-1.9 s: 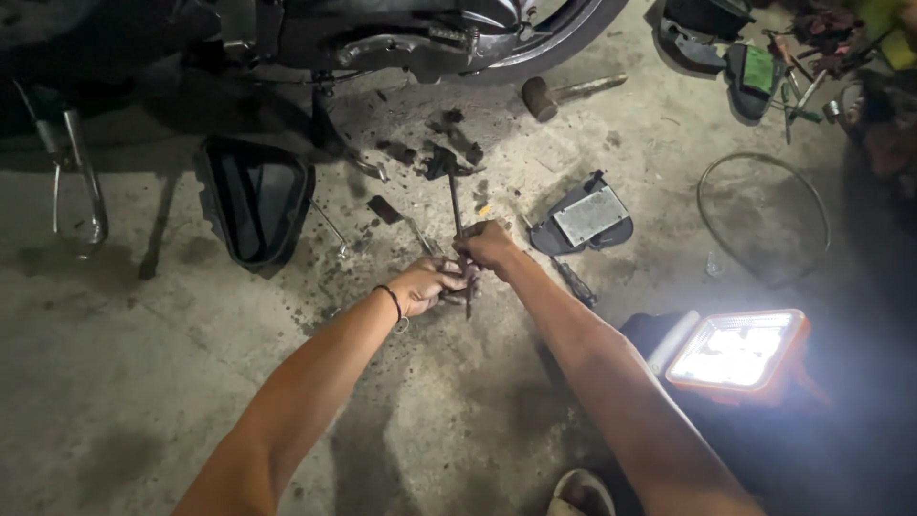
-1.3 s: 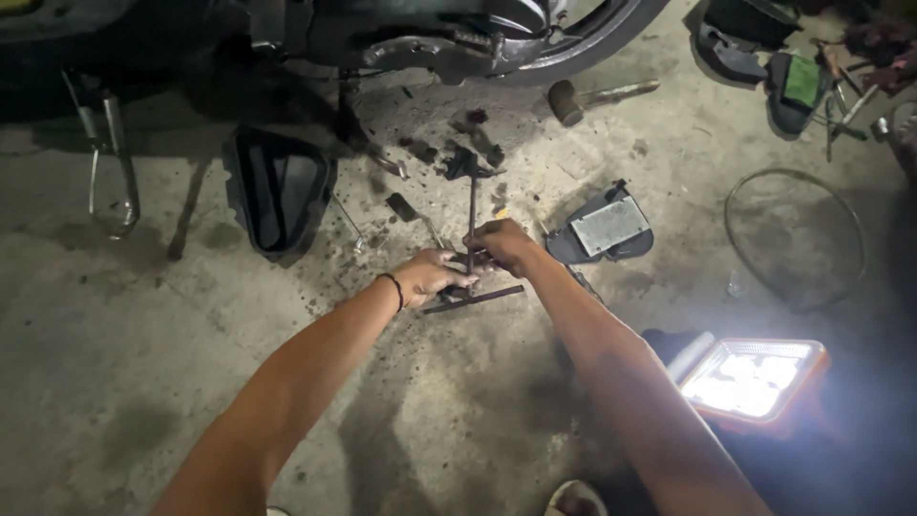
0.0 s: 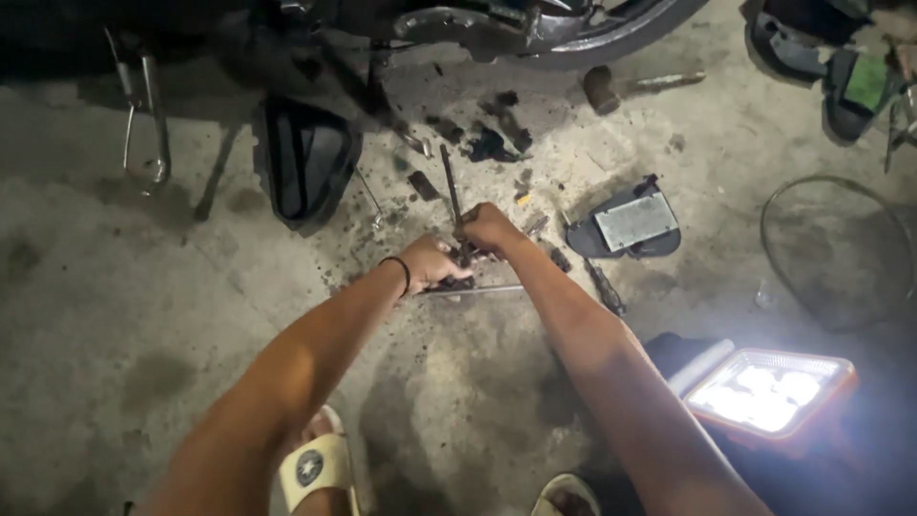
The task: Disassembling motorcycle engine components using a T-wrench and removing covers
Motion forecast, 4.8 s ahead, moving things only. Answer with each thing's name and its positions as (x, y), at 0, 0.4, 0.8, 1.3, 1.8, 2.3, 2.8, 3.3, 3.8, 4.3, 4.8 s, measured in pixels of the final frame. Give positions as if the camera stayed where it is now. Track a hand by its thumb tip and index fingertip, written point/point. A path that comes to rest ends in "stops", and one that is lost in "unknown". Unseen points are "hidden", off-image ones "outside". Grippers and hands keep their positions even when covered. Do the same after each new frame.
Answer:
metal T-handle socket wrench: (457, 222) (477, 223) (502, 218) (503, 237) (527, 239) (522, 244) (530, 239) (537, 242) (532, 254) (539, 258) (546, 264)
black triangular plastic cover: (308, 159) (308, 159) (299, 147) (375, 152) (424, 255) (343, 245) (279, 203) (268, 191) stops
left hand: (477, 279)/(460, 258) (394, 224)/(377, 209) (296, 183)/(266, 182) (352, 192)/(337, 180) (402, 266)/(407, 263) (317, 263)/(326, 247) (256, 272)/(263, 239) (375, 240)/(380, 214) (412, 223)/(412, 215) (396, 215)/(393, 201) (372, 283)/(370, 265)
right hand: (460, 237)/(459, 228) (471, 228)/(481, 217) (496, 227)/(510, 217) (499, 252)/(508, 242) (520, 253)/(530, 246) (511, 260)/(523, 253) (514, 260)/(527, 253) (528, 258)/(539, 250) (528, 269)/(535, 267) (528, 280)/(542, 276) (537, 282)/(547, 279)

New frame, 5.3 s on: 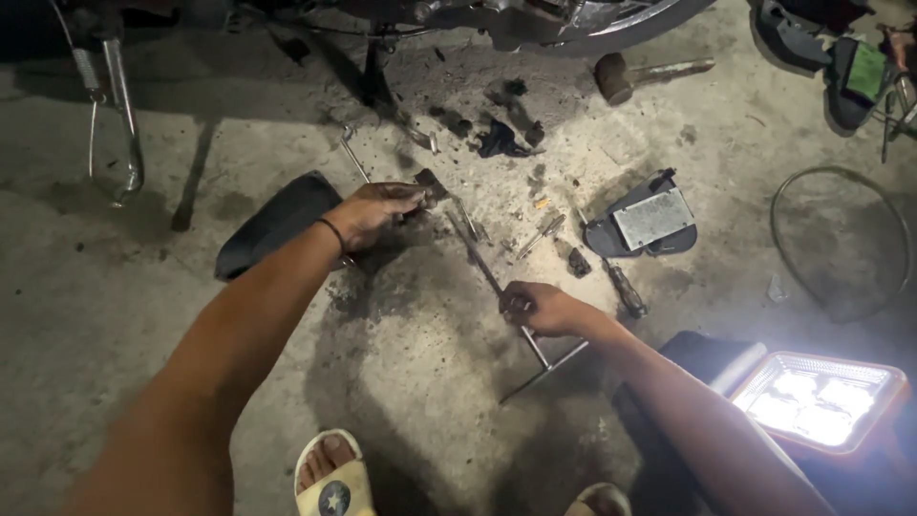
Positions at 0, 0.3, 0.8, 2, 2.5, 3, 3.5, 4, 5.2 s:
metal T-handle socket wrench: (499, 291) (483, 283) (426, 157) (377, 114) (360, 117) (361, 111) (369, 109) (360, 106) (355, 108)
left hand: (420, 201)/(420, 194) (421, 195)/(414, 187) (371, 53)/(358, 59) outside outside outside outside outside outside
right hand: (508, 308)/(504, 299) (494, 310)/(492, 297) (424, 182)/(428, 171) (376, 118)/(360, 114) (349, 114)/(356, 117) (337, 108)/(364, 115) (349, 95)/(350, 108) (366, 113)/(354, 113) (347, 101)/(343, 98)

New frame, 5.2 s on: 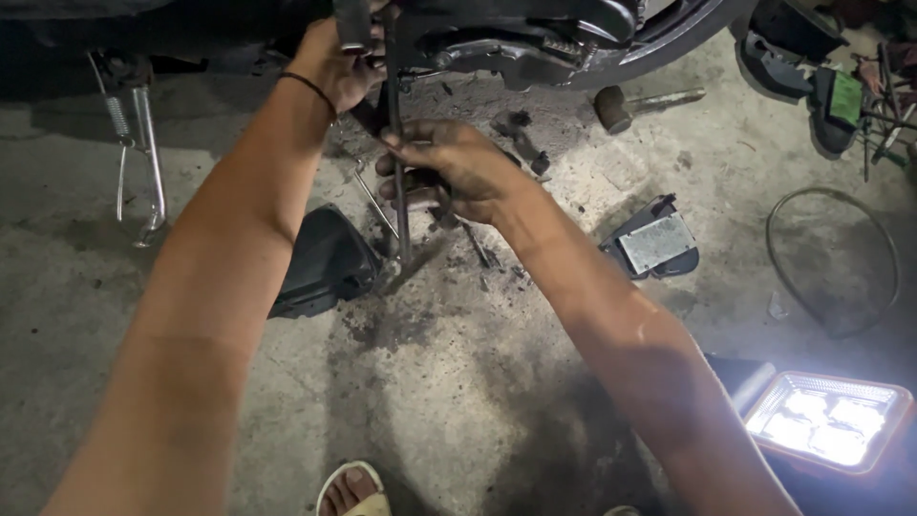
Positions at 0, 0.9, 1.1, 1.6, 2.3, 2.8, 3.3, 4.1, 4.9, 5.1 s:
metal T-handle socket wrench: (397, 153) (398, 155) (399, 154) (409, 161) (465, 263) (507, 291) (486, 271) (455, 222) (443, 180) (428, 160)
left hand: (385, 0)/(393, 11) outside/(387, 9) outside/(388, 10) (393, 8)/(386, 23) (442, 187)/(443, 178) (472, 198)/(474, 194) (450, 164)/(457, 159) (397, 113)/(408, 107) (385, 58)/(390, 44) (356, 28)/(375, 0)
right hand: (392, 148)/(384, 144) (386, 159)/(394, 160) (395, 143)/(378, 150) (385, 153)/(396, 157) (441, 275)/(452, 262) (504, 288)/(509, 283) (480, 259)/(487, 254) (449, 224)/(454, 224) (431, 179)/(429, 189) (412, 148)/(406, 152)

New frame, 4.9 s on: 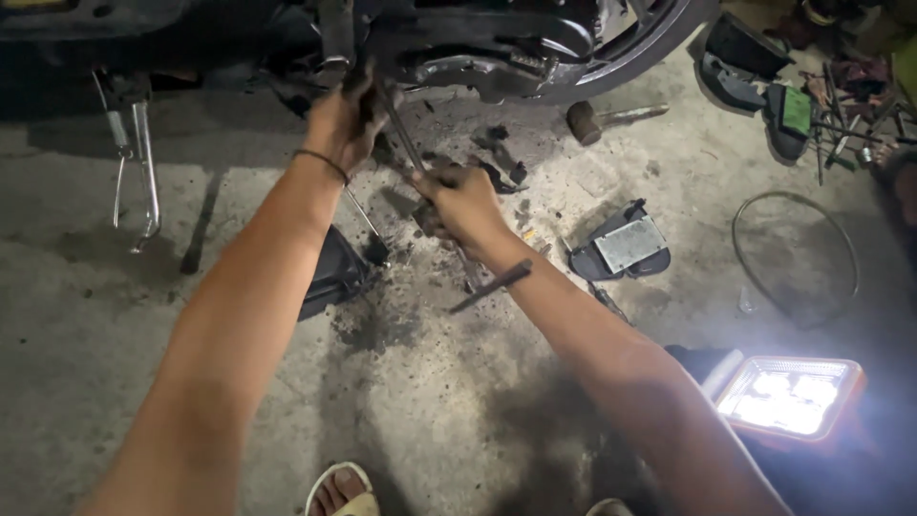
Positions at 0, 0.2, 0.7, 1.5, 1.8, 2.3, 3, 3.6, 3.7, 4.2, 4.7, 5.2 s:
metal T-handle socket wrench: (426, 183) (411, 166) (406, 150) (377, 150) (373, 159) (374, 157) (403, 164) (513, 231) (530, 244) (574, 252) (559, 259) (583, 232)
left hand: (370, 75)/(375, 64) (344, 50)/(361, 26) (353, 37)/(365, 27) (369, 96)/(368, 105) (374, 99)/(371, 96) (376, 99)/(372, 106) (381, 130)/(385, 126) (446, 236)/(443, 220) (452, 244)/(457, 237) (450, 233)/(456, 237) (510, 181)/(504, 178) (544, 136)/(535, 136)
right hand: (413, 179)/(412, 189) (395, 151)/(390, 155) (387, 126)/(387, 135) (362, 106)/(349, 119) (360, 180)/(368, 173) (368, 163)/(359, 159) (403, 182)/(390, 180) (510, 249)/(512, 242) (527, 258)/(529, 245) (579, 278)/(579, 268) (562, 273)/(559, 275) (581, 250)/(576, 244)

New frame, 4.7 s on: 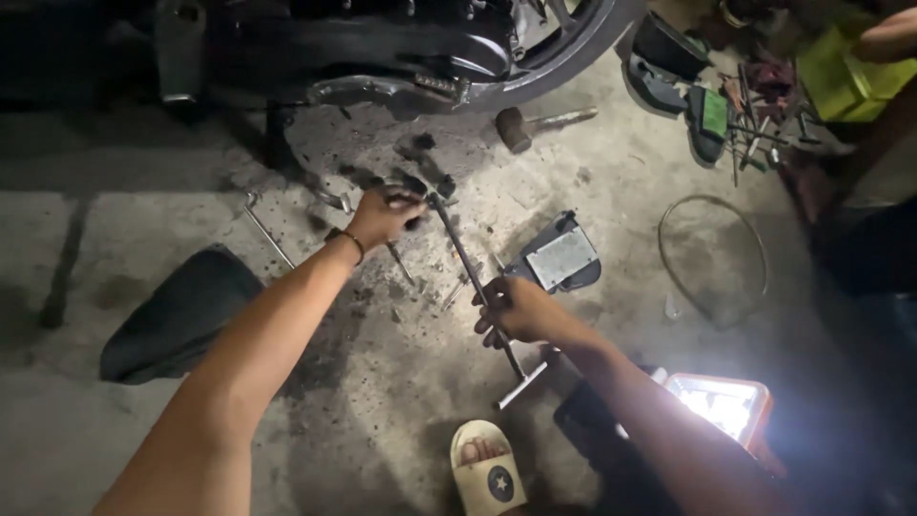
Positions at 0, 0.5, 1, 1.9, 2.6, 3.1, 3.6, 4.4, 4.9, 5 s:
metal T-handle socket wrench: (480, 291) (504, 259) (514, 249) (528, 206) (529, 192) (530, 179) (525, 180) (528, 181) (519, 191) (512, 216)
left hand: (426, 205)/(421, 200) (459, 156)/(452, 155) (477, 138)/(480, 147) (499, 103)/(501, 96) (502, 88)/(504, 94) (524, 142)/(535, 131) (525, 135)/(523, 133) (531, 141)/(520, 143) (517, 158)/(513, 145) (513, 183)/(505, 168)
right hand: (481, 312)/(479, 310) (501, 283)/(498, 272) (518, 269)/(512, 262) (525, 220)/(524, 211) (526, 197)/(522, 192) (535, 176)/(518, 183) (515, 192)/(524, 193) (513, 189)/(515, 183) (520, 199)/(508, 196) (515, 226)/(497, 223)

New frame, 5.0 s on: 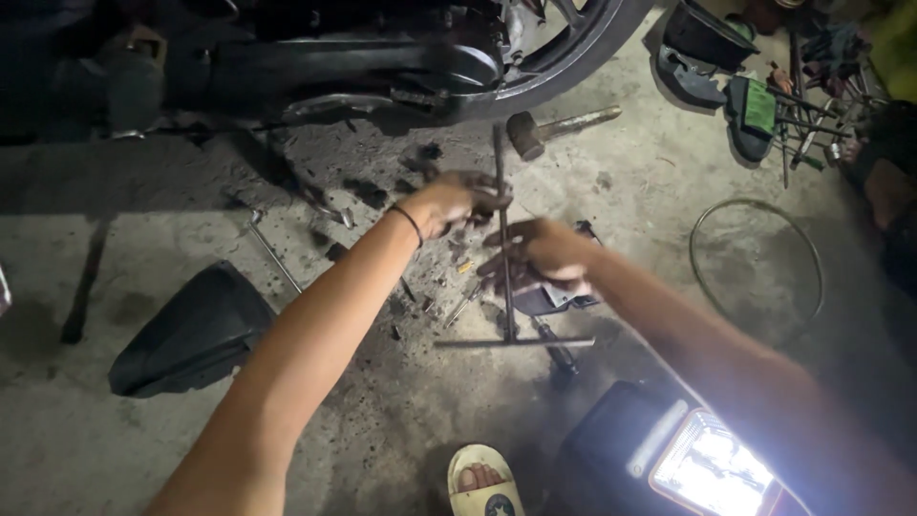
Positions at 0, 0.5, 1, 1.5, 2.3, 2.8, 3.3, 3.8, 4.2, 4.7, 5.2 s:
metal T-handle socket wrench: (504, 239) (478, 303) (470, 341) (484, 350) (483, 352) (481, 352) (482, 350) (482, 351) (480, 351) (479, 330) (475, 334)
left hand: (506, 203)/(500, 186) (405, 280)/(391, 272) (376, 335)/(374, 331) (407, 323)/(409, 321) (414, 319)/(412, 303) (401, 313)/(396, 299) (401, 317)/(392, 304) (400, 320)/(395, 308) (385, 300)/(388, 297) (378, 304)/(363, 290) (389, 284)/(374, 275)
right hand: (501, 253)/(486, 247) (455, 320)/(461, 313) (468, 355)/(469, 346) (475, 363)/(481, 358) (471, 366)/(474, 362) (471, 364)/(477, 362) (474, 360)/(481, 361) (476, 358)/(479, 356) (470, 367)/(475, 359) (464, 345)/(466, 332) (463, 355)/(466, 338)

